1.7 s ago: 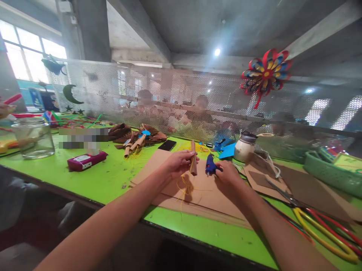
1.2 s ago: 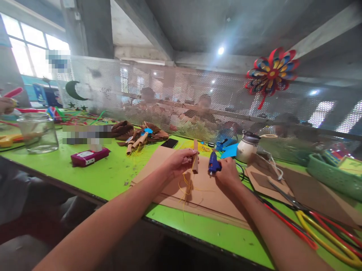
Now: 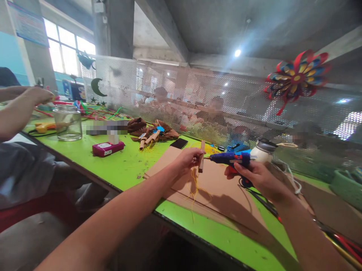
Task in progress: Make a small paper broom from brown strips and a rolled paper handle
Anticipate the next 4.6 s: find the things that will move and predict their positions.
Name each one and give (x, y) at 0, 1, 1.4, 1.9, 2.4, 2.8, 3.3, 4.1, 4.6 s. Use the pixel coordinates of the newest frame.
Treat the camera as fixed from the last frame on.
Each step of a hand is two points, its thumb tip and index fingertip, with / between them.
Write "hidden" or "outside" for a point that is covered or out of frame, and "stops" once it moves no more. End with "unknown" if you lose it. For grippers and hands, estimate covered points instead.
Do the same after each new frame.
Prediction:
right hand: (235, 166)/(229, 172) (234, 164)/(230, 171) (234, 164)/(230, 172) (233, 164)/(231, 174) (234, 165)/(232, 176) (233, 167)/(233, 178) (233, 168)/(232, 178) (235, 166)/(234, 178) (233, 170)/(232, 180)

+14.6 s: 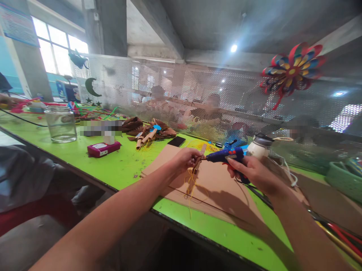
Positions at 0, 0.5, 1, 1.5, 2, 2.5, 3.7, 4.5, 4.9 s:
rolled brown paper handle: (200, 159) (200, 159) (200, 159) (200, 159) (198, 156) (199, 157) (196, 150) (198, 149) (202, 151)
blue hot glue gun: (229, 156) (230, 156) (231, 155) (230, 156) (236, 150) (219, 165) (216, 159) stops
thin yellow string: (191, 181) (191, 181) (191, 182) (190, 182) (191, 180) (191, 182) (191, 179) (196, 180) (198, 184)
left hand: (202, 155)/(200, 158) (201, 155)/(200, 158) (203, 155)/(199, 157) (202, 155)/(199, 158) (200, 152)/(198, 155) (202, 154)/(200, 156) (198, 148)/(196, 149) (201, 147)/(200, 149) (205, 148)/(204, 150)
right hand: (229, 161)/(232, 173) (230, 161)/(232, 173) (231, 160)/(232, 171) (230, 161)/(232, 173) (232, 154)/(233, 159) (224, 169)/(220, 164) (193, 180)/(195, 190) (203, 164)/(209, 161) (204, 163)/(210, 165)

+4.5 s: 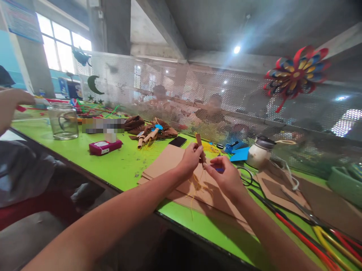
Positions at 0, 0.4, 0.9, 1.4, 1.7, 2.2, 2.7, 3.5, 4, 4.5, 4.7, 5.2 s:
rolled brown paper handle: (201, 150) (205, 152) (204, 156) (204, 158) (207, 158) (204, 156) (209, 160) (206, 160) (208, 158) (209, 158) (207, 158) (207, 162)
left hand: (203, 148)/(203, 150) (207, 149)/(206, 151) (206, 152)/(205, 154) (207, 155)/(206, 156) (209, 159)/(209, 158) (209, 160)/(207, 158) (212, 163)/(212, 161) (208, 157)/(209, 159) (213, 163)/(211, 159) (211, 159)/(212, 159) (209, 155)/(210, 159) (211, 159)/(211, 162)
right hand: (205, 165)/(212, 162) (206, 164)/(213, 166) (206, 167)/(209, 168) (206, 168)/(210, 161) (208, 167)/(212, 160) (212, 163)/(208, 162) (210, 164)/(211, 160) (214, 163)/(213, 160) (212, 166)/(213, 158) stops

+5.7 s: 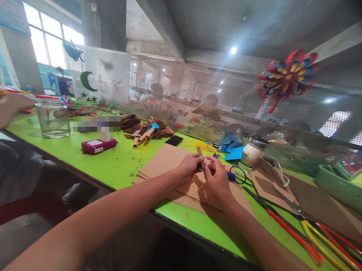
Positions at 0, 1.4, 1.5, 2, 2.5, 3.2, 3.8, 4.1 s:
left hand: (205, 158)/(206, 160) (205, 156)/(205, 158) (205, 156)/(205, 158) (205, 159)/(206, 160) (207, 160)/(206, 160) (202, 156)/(201, 154) (199, 154)/(198, 152) (199, 151)/(199, 152)

